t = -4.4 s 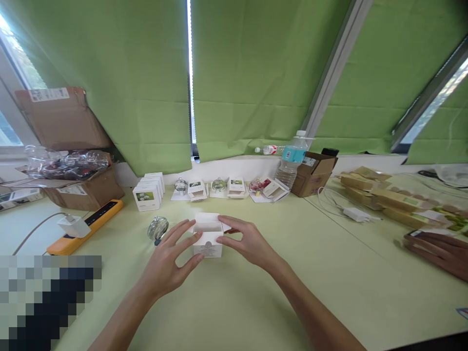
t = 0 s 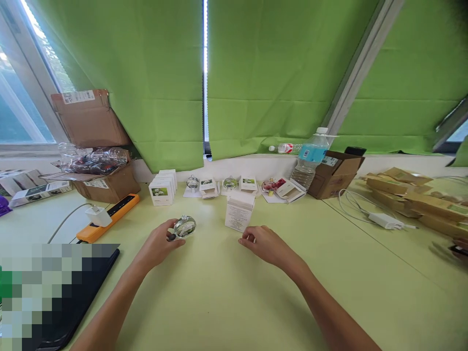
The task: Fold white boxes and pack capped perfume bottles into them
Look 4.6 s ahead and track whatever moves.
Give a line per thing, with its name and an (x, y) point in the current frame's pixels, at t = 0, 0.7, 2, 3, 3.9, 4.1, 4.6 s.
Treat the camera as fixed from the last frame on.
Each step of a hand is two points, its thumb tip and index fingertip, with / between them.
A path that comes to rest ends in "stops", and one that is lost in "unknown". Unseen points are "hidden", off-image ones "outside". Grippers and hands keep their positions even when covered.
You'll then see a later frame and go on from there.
round glass perfume bottle: (184, 227) (184, 228) (213, 240) (214, 241) (214, 241) (216, 240) (217, 239)
shiny perfume cap: (170, 236) (170, 237) (191, 246) hidden (185, 237) (184, 236) hidden
small metal collar ring: (173, 236) (172, 237) (194, 244) hidden (192, 236) stops
left hand: (185, 238)/(182, 223) (182, 238)/(179, 235) (205, 251)/(200, 247) (190, 237)/(192, 240) (189, 240)/(193, 235) (187, 240)/(191, 230) (194, 240)/(196, 232)
right hand: (242, 240)/(245, 245) (243, 241)/(245, 244) (220, 250)/(219, 226) (221, 247)/(217, 237) (222, 247)/(218, 239) (224, 245)/(219, 236) (226, 244)/(221, 235)

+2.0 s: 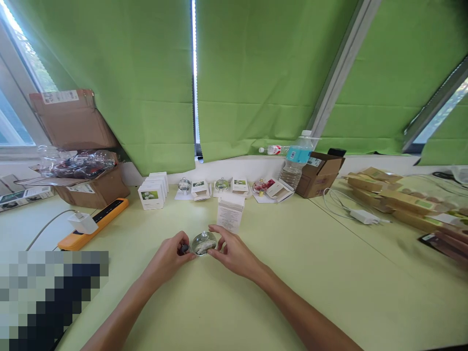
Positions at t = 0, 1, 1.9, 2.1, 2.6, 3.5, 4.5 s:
shiny perfume cap: (181, 250) hidden (176, 241) (175, 240) hidden hidden hidden
small metal collar ring: (185, 248) hidden (183, 239) (183, 239) (183, 239) (186, 233) (205, 243)
left hand: (196, 254)/(191, 250) (181, 241)/(184, 243) (180, 244)/(184, 238) (178, 244)/(182, 233) (185, 243)/(187, 235) (187, 237)/(191, 233) (203, 250)/(211, 241)
right hand: (211, 252)/(210, 228) (212, 249)/(208, 240) (213, 249)/(210, 242) (215, 247)/(211, 238) (217, 246)/(212, 237) (215, 244)/(212, 233) (211, 243)/(204, 254)

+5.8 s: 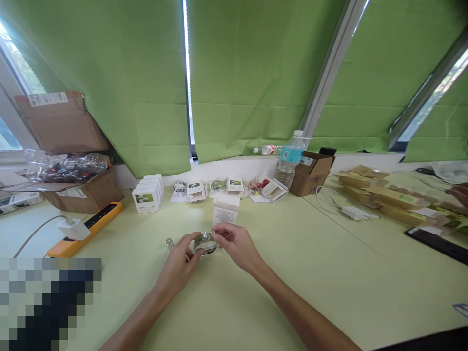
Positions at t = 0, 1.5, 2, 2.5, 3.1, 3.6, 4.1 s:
right hand: (214, 235)/(211, 232) (213, 240)/(205, 233) (214, 243)/(206, 234) (213, 240)/(207, 235) (216, 244)/(208, 233) (215, 241)/(208, 234) (217, 251)/(209, 240)

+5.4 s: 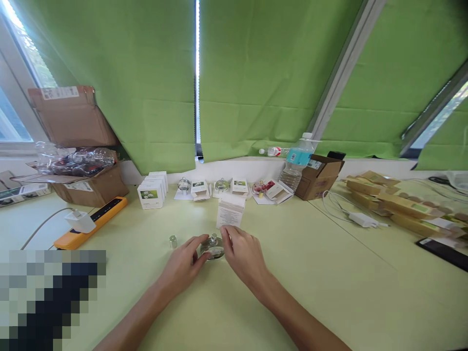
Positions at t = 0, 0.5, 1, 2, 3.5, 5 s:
shiny perfume cap: (173, 241) (172, 240) (171, 240) (176, 238) (220, 239) (217, 235)
left hand: (208, 253)/(211, 239) (181, 228)/(182, 225) (178, 243)/(174, 232) (181, 241)/(179, 242) (205, 252)/(205, 236) (206, 256)/(209, 248)
right hand: (225, 233)/(221, 236) (230, 233)/(228, 240) (230, 234)/(227, 243) (228, 235)/(226, 243) (217, 244)/(218, 234) (218, 239)/(214, 232)

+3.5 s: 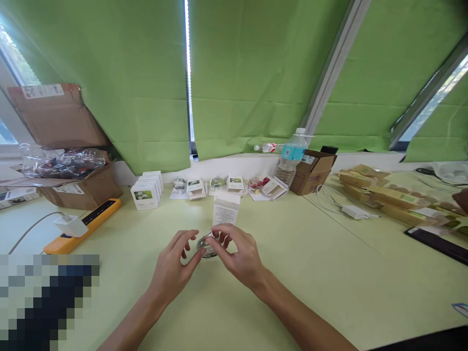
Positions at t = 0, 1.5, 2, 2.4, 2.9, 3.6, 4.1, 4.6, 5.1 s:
white carton box: (226, 211) (226, 211) (226, 211) (226, 211) (226, 211) (226, 211) (225, 213) (223, 215) (213, 237)
round glass perfume bottle: (208, 247) (208, 248) (207, 248) (207, 248) (206, 248) (200, 241) (189, 233) (189, 233) (185, 234)
shiny perfume cap: (214, 237) (211, 233) (210, 233) (209, 233) (209, 234) (200, 229) (188, 222) stops
left hand: (200, 251)/(200, 235) (201, 255)/(205, 246) (201, 255)/(204, 246) (201, 255)/(204, 245) (201, 255)/(205, 245) (194, 248)/(194, 241) (184, 239)/(182, 233) (187, 238)/(179, 227) (194, 246)/(192, 233)
right hand: (212, 242)/(212, 232) (212, 237)/(209, 231) (213, 238)/(207, 232) (213, 240)/(206, 231) (212, 241)/(209, 240) (229, 221)/(226, 222) (234, 220)/(239, 204) (233, 221)/(232, 212) (226, 246)/(224, 232)

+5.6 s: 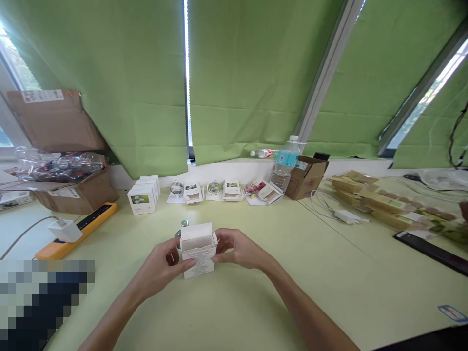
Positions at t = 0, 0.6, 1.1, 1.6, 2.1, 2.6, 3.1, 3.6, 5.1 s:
white carton box: (198, 252) (199, 252) (199, 252) (199, 252) (198, 252) (198, 252) (200, 252) (200, 264) (199, 269)
round glass perfume bottle: (180, 236) (180, 236) (178, 239) (176, 238) (174, 238) (167, 228) (161, 230) (185, 249) (201, 247)
shiny perfume cap: (184, 224) (184, 224) (184, 224) (184, 224) (182, 225) (166, 214) (157, 209) (191, 228) (214, 237)
left hand: (194, 258)/(193, 250) (172, 236)/(180, 240) (180, 249)/(183, 237) (180, 247)/(183, 239) (179, 244)/(181, 238) (171, 232)/(168, 227) (161, 235)/(159, 225) (182, 259)/(180, 245) (194, 265)/(187, 240)
right hand: (215, 262)/(209, 247) (215, 264)/(207, 252) (215, 264)/(207, 252) (214, 264)/(207, 253) (214, 266)/(207, 254) (216, 246)/(210, 241) (224, 229)/(216, 224) (217, 247)/(213, 233) (209, 259)/(207, 240)

